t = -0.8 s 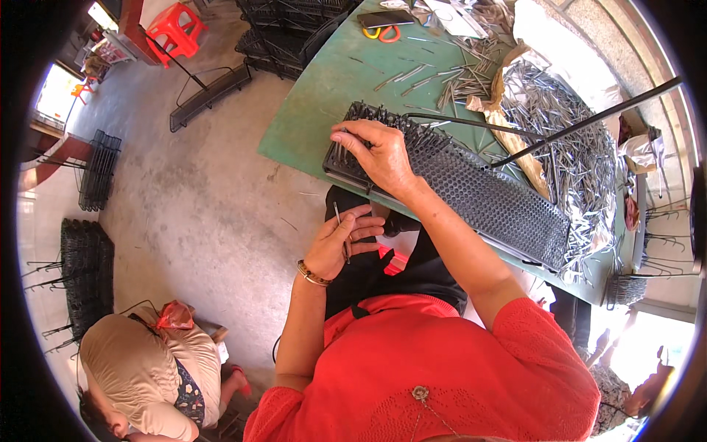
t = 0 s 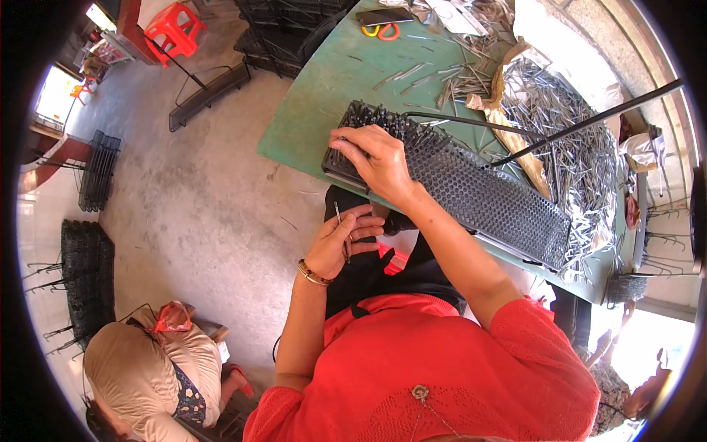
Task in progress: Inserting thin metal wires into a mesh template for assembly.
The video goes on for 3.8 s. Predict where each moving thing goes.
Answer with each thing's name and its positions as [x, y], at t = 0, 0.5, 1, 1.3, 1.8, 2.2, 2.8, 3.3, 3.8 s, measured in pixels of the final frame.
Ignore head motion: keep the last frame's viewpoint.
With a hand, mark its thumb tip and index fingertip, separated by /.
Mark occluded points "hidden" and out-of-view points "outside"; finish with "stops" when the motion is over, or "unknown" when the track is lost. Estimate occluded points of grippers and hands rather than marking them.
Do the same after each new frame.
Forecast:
right hand: [337, 148]/[339, 138] [343, 140]/[345, 130] [343, 141]/[344, 131] [345, 136]/[348, 128] [332, 155]/[328, 138] [361, 172]/[358, 157] [396, 141]/[398, 130] [372, 144]/[375, 132] [390, 180]/[393, 172]

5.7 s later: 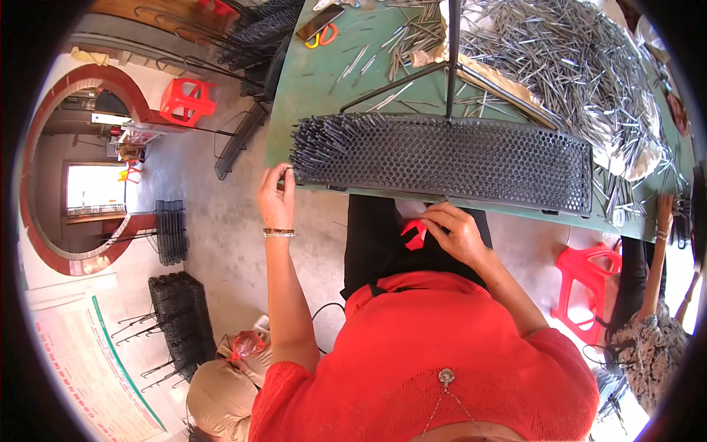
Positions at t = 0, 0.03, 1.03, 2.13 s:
left hand: [289, 170]/[288, 166] [290, 171]/[288, 166] [293, 184]/[288, 174] [407, 34]/[413, 26]
right hand: [427, 223]/[425, 217] [428, 224]/[427, 218] [417, 228]/[415, 222] [589, 192]/[585, 193]

